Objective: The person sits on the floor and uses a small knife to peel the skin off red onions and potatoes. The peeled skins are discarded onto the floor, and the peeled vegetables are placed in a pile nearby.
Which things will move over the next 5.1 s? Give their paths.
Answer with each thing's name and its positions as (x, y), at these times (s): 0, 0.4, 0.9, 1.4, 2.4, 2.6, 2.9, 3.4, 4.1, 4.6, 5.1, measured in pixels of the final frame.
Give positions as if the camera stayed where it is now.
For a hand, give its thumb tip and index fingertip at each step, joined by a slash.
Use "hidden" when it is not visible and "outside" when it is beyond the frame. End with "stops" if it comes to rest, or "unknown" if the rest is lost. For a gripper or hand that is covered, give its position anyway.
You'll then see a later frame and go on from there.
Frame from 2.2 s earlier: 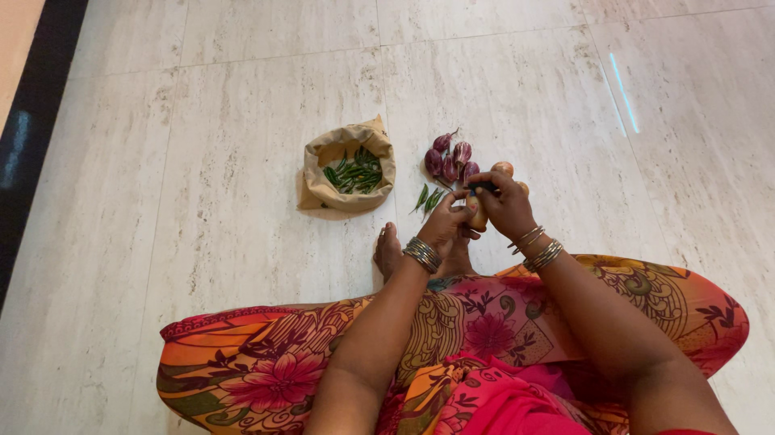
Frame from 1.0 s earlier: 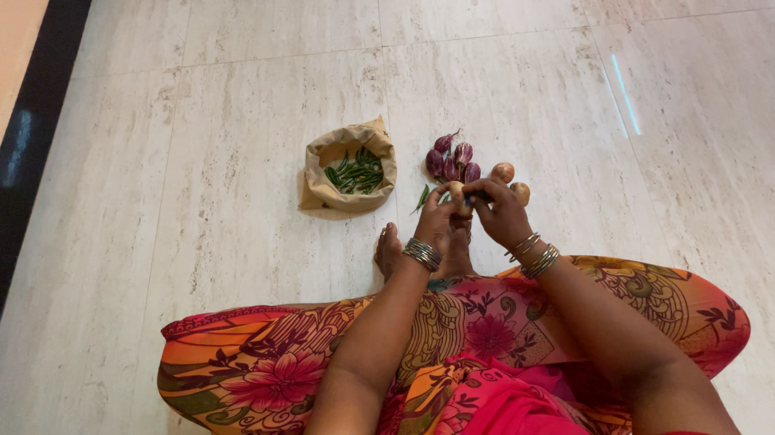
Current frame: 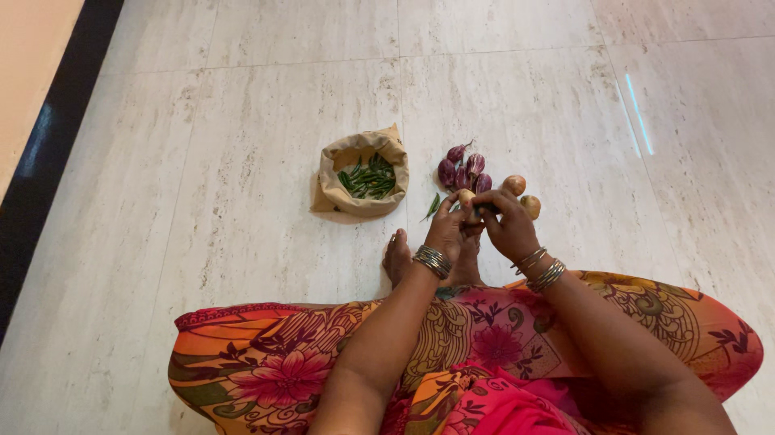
oblong light brown potato: (467, 202) (478, 214) (456, 204) (477, 206) (464, 201) (459, 200) (482, 213) (460, 198) (470, 199) (485, 213) (461, 196)
small dark-handled knife: (484, 208) (493, 202) (476, 212) (496, 197) (487, 204) (479, 210) (498, 196) (480, 210) (493, 199) (499, 195) (484, 206)
left hand: (467, 201)/(465, 192) (481, 209)/(473, 198) (461, 198)/(454, 194) (465, 199)/(473, 191) (463, 200)/(459, 190) (460, 201)/(455, 191) (477, 208)/(480, 196) (464, 204)/(456, 187) (472, 207)/(467, 185) (486, 217)/(482, 195) (467, 200)/(457, 185)
right hand: (483, 210)/(477, 201) (488, 207)/(489, 196) (473, 218)/(476, 204) (491, 200)/(495, 191) (482, 208)/(483, 199) (477, 213)/(476, 202) (490, 198)/(491, 191) (477, 213)/(474, 204) (486, 202)/(485, 195) (492, 197)/(493, 190) (476, 210)/(476, 201)

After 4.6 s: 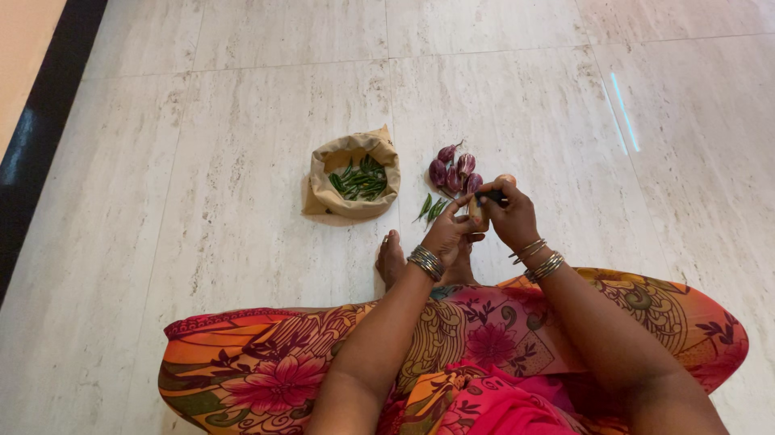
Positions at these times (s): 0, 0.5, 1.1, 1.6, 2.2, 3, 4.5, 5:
oblong light brown potato: (477, 214) (453, 197) (469, 206) (461, 200) (456, 196) (455, 197) (478, 214) (453, 193)
small dark-handled knife: (490, 196) (476, 207) (488, 198) (483, 201) (479, 205) (479, 204) (492, 196) (478, 206)
left hand: (477, 218)/(473, 197) (458, 202)/(448, 187) (472, 209)/(466, 194) (466, 205)/(460, 190) (451, 198)/(459, 191) (455, 201)/(453, 190) (473, 216)/(473, 195) (456, 203)/(447, 184)
right hand: (483, 198)/(484, 191) (468, 212)/(467, 202) (480, 201)/(481, 194) (473, 205)/(473, 197) (469, 209)/(468, 200) (472, 208)/(470, 198) (482, 199)/(483, 191) (471, 208)/(470, 199)

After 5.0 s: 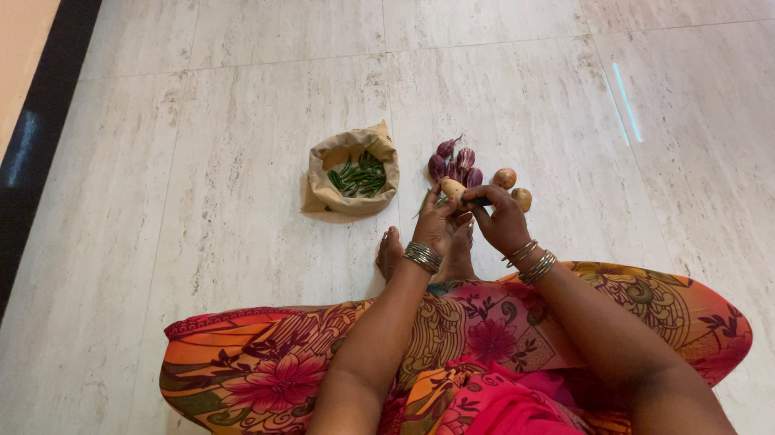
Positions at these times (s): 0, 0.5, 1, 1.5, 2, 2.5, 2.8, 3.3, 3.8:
oblong light brown potato: (453, 190) (473, 207) (456, 191) (457, 195) (479, 213) (448, 194) (466, 208) (448, 200) (479, 206)
small dark-handled knife: (477, 202) (489, 193) (479, 198) (480, 200) (490, 192) (470, 206) (485, 198) (464, 215) (495, 189)
left hand: (455, 199)/(446, 181) (472, 207)/(468, 186) (455, 195)/(453, 182) (450, 194)/(451, 181) (473, 209)/(472, 191) (448, 195)/(441, 187) (467, 198)/(464, 192) (442, 193)/(448, 192) (470, 207)/(475, 185)
right hand: (471, 205)/(470, 195) (480, 197)/(480, 189) (472, 203)/(470, 194) (471, 204)/(470, 194) (479, 195)/(480, 188) (465, 209)/(464, 201) (472, 202)/(472, 194) (458, 221)/(453, 210) (485, 192)/(486, 185)

